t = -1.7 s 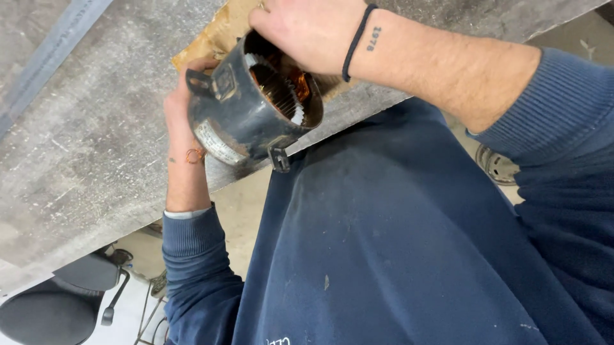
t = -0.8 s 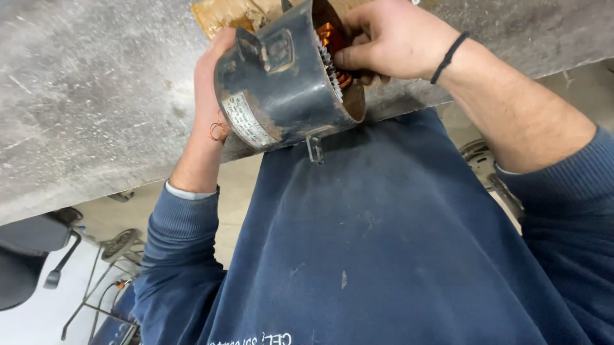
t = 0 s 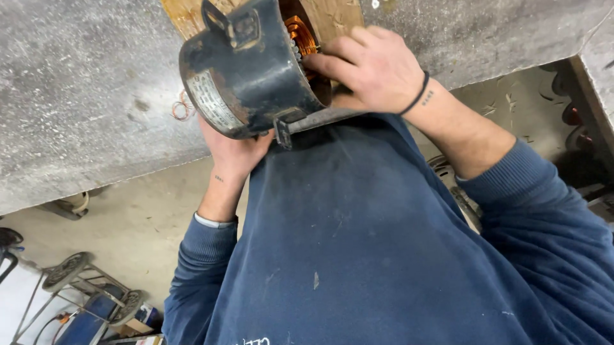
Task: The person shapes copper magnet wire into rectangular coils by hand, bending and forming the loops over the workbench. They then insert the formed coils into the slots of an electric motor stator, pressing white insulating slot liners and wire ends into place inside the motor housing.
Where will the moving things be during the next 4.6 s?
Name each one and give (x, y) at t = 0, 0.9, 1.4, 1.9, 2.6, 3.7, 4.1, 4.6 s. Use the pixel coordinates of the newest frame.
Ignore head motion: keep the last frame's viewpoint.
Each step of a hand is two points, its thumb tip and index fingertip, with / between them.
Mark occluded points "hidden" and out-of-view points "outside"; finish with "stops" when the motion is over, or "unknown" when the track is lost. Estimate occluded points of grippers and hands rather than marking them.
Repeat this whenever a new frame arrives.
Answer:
dark cylindrical motor stator housing with copper windings: (253, 69) (264, 82) (257, 90) (275, 65) (283, 46) (283, 22) outside outside
left hand: (274, 125)/(249, 93) (285, 114)/(261, 71) (291, 112)/(263, 67) (287, 112)/(256, 71) (294, 102)/(285, 62) (271, 84)/(268, 53) (275, 70)/(265, 44) (226, 64)/(211, 15)
right hand: (327, 110)/(312, 57) (344, 78)/(329, 63) (335, 82)/(318, 68) (345, 78)/(331, 42) (352, 63)/(332, 6) (361, 37)/(343, 7) (363, 21)/outside outside

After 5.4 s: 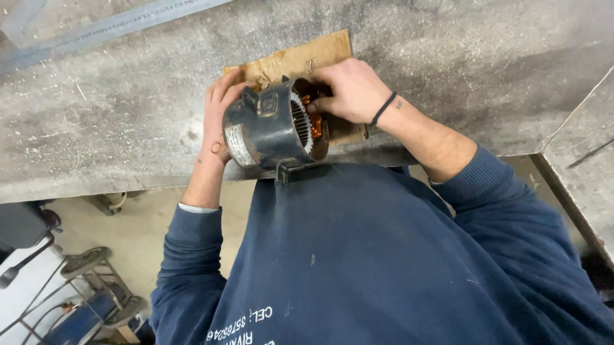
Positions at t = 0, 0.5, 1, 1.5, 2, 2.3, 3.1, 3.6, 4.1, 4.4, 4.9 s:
dark cylindrical motor stator housing with copper windings: (274, 126) (273, 126) (273, 129) (272, 127) (269, 128) (269, 135) (273, 139) (264, 142) (280, 143) (278, 135) (281, 130)
left hand: (254, 108)/(250, 90) (244, 118)/(242, 106) (243, 121)/(243, 111) (245, 122)/(248, 121) (237, 120)/(241, 120) (236, 135)/(238, 132) (259, 157)/(257, 138) (234, 118)/(241, 119) (255, 128)/(249, 124) (258, 125)/(252, 120) (250, 130)/(252, 118)
right hand: (311, 107)/(317, 87) (314, 109)/(310, 92) (310, 111)/(308, 95) (308, 107)/(306, 94) (303, 99)/(308, 94) (313, 126)/(314, 114) (330, 143)/(332, 127) (331, 149)/(350, 136) (330, 149)/(336, 123) (319, 128)/(316, 116) (317, 117)/(307, 95)

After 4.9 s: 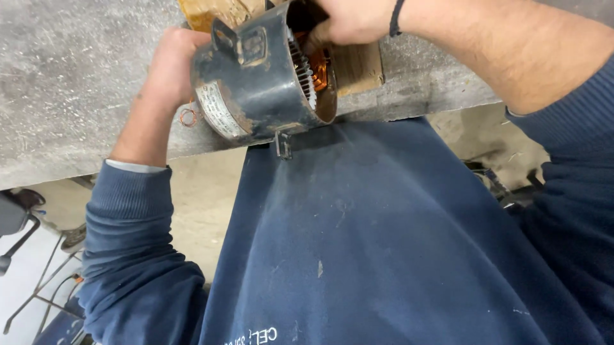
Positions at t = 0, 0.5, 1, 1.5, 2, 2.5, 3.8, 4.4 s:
dark cylindrical motor stator housing with copper windings: (263, 75) (259, 77) (259, 69) (263, 74) (255, 65) (227, 82) outside outside
left hand: (223, 80)/(223, 62) (215, 69)/(218, 52) (217, 72)/(222, 60) (225, 79)/(229, 80) (214, 78)/(215, 71) (119, 97)/(139, 28) outside outside
right hand: (307, 50)/(289, 17) (306, 39)/(312, 10) (315, 49)/(308, 25) (314, 51)/(310, 27) (320, 54)/(310, 25) (319, 129)/(325, 109) outside outside

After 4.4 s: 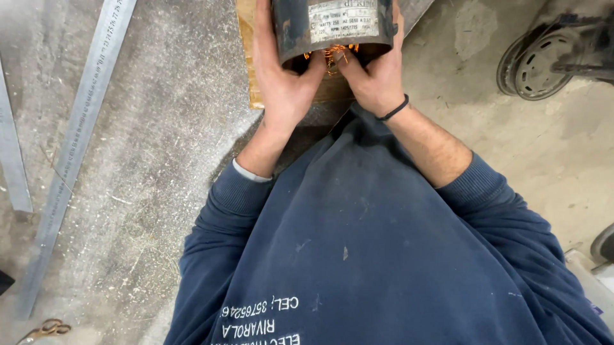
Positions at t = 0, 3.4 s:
dark cylindrical motor stator housing with copper windings: (334, 23) (340, 47)
right hand: (341, 56)/(377, 5) (374, 61)/(385, 25)

